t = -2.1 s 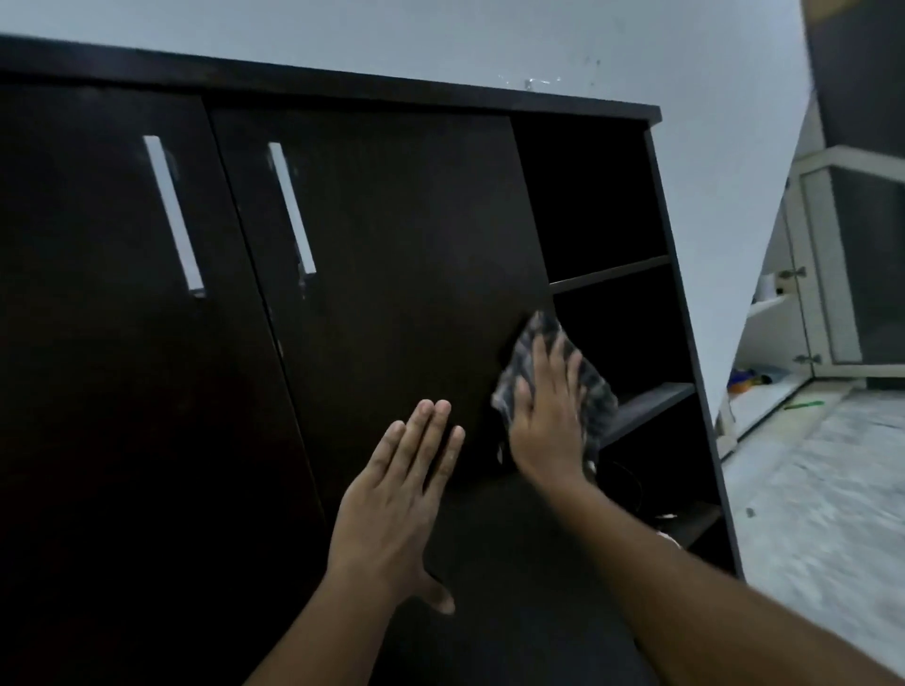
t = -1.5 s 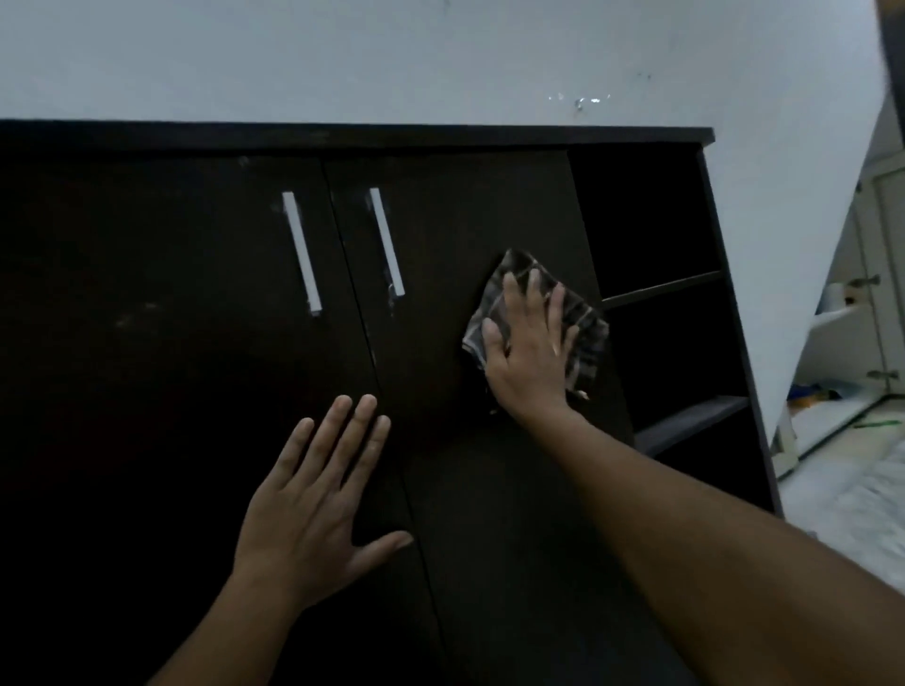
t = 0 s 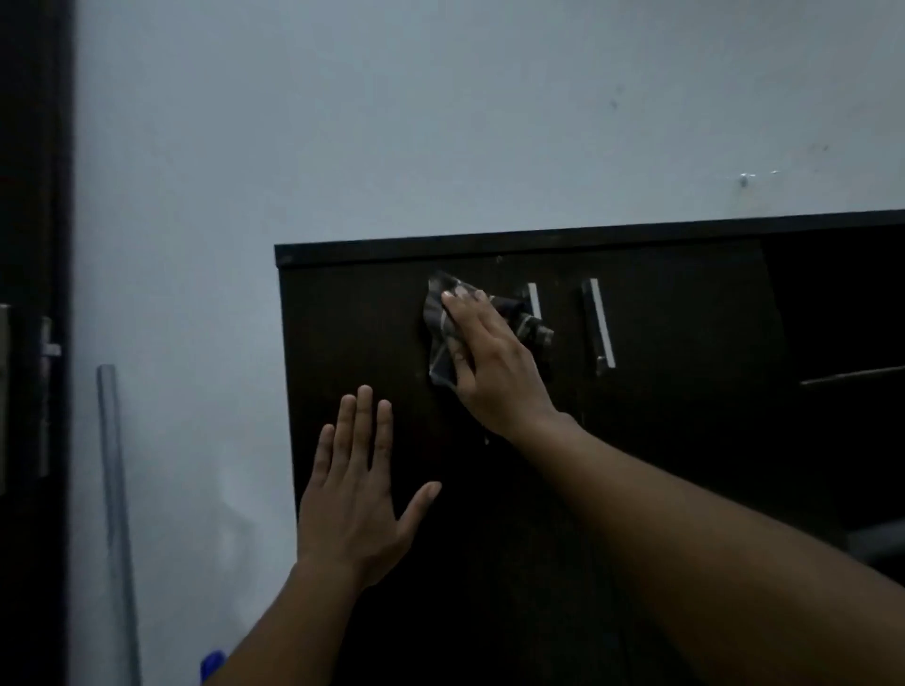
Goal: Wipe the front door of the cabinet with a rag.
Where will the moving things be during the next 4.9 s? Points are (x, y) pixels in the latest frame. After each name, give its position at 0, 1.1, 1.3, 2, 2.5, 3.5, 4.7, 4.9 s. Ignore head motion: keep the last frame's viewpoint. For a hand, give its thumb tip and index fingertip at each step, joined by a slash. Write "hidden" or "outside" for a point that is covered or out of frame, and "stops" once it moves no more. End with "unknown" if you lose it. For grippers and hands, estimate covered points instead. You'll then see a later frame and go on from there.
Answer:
dark plaid rag: (474, 325) (581, 390) (623, 488) (641, 382) (555, 289) (496, 250) (735, 312) (756, 362)
left hand: (434, 476)/(376, 397) (480, 430)/(438, 373) (507, 422)/(472, 366) (518, 426)/(482, 369) (429, 430)/(403, 371) (423, 345)/(360, 285) (495, 326)/(443, 264) (499, 334)/(448, 274)
right hand: (454, 343)/(449, 295) (554, 394)/(556, 350) (578, 503)/(575, 454) (602, 391)/(597, 343) (512, 284)/(506, 247) (456, 255)/(444, 202) (709, 292)/(705, 259) (731, 307)/(719, 320)

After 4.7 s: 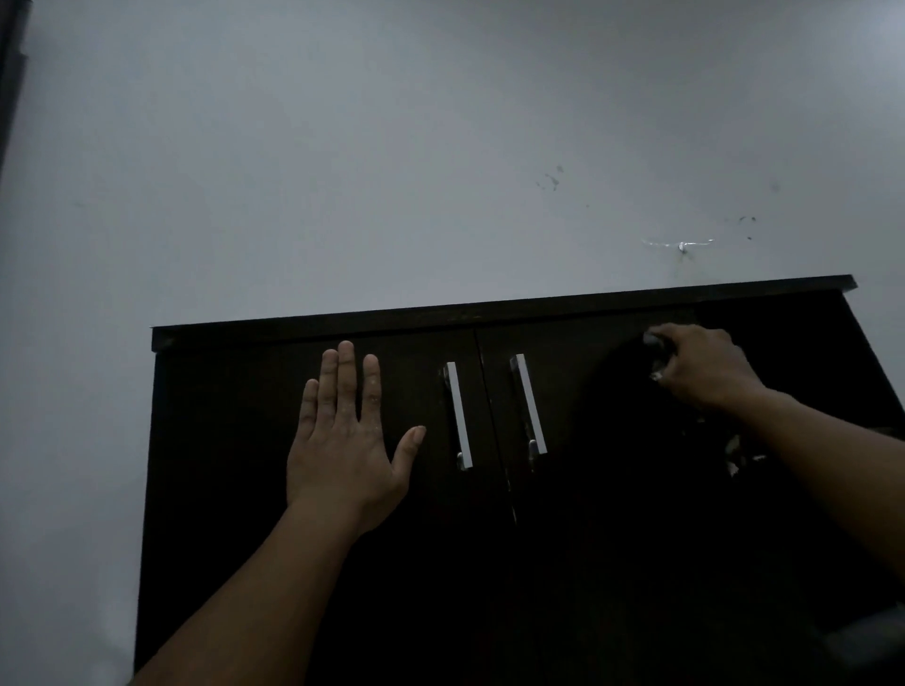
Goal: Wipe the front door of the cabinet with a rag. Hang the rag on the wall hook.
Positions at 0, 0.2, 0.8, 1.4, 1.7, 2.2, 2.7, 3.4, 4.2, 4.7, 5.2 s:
dark plaid rag: (686, 389) (713, 447) (557, 269) (554, 68) (648, 48) outside (788, 104) (795, 183) (716, 243) (687, 271) (699, 277)
left hand: (417, 417)/(358, 349) (422, 425)/(366, 359) (437, 266)/(455, 301) (497, 96)/(507, 124) (576, 75)/(592, 102) (767, 17)/(780, 26) (730, 105)/(730, 103) (752, 166)/(757, 169) (693, 235)/(691, 228) (663, 269)/(663, 256) (689, 265)/(682, 261)
right hand: (655, 368)/(648, 332) (679, 385)/(669, 399) (486, 245)/(506, 259) (486, 75)/(501, 82) (571, 24)/(589, 32) outside (810, 42)/(823, 55) (816, 136)/(804, 139) (724, 218)/(705, 222) (697, 246)/(684, 248) (706, 261)/(689, 254)

